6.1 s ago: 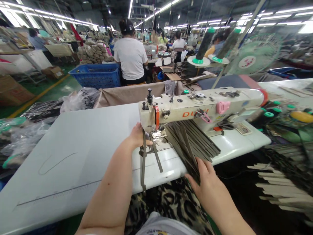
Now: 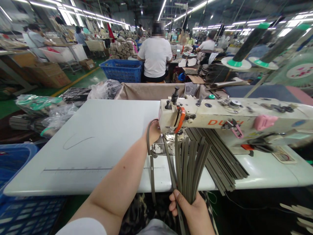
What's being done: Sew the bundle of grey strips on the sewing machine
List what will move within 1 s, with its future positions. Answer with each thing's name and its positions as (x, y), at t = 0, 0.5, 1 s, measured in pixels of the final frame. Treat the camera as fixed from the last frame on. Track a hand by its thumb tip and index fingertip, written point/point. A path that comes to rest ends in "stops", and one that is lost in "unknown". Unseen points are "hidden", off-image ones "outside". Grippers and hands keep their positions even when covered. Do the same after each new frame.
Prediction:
bundle of grey strips: (188, 180) (189, 179) (191, 188)
right hand: (173, 185)/(175, 193) (174, 185)/(173, 195) (184, 196)/(178, 200)

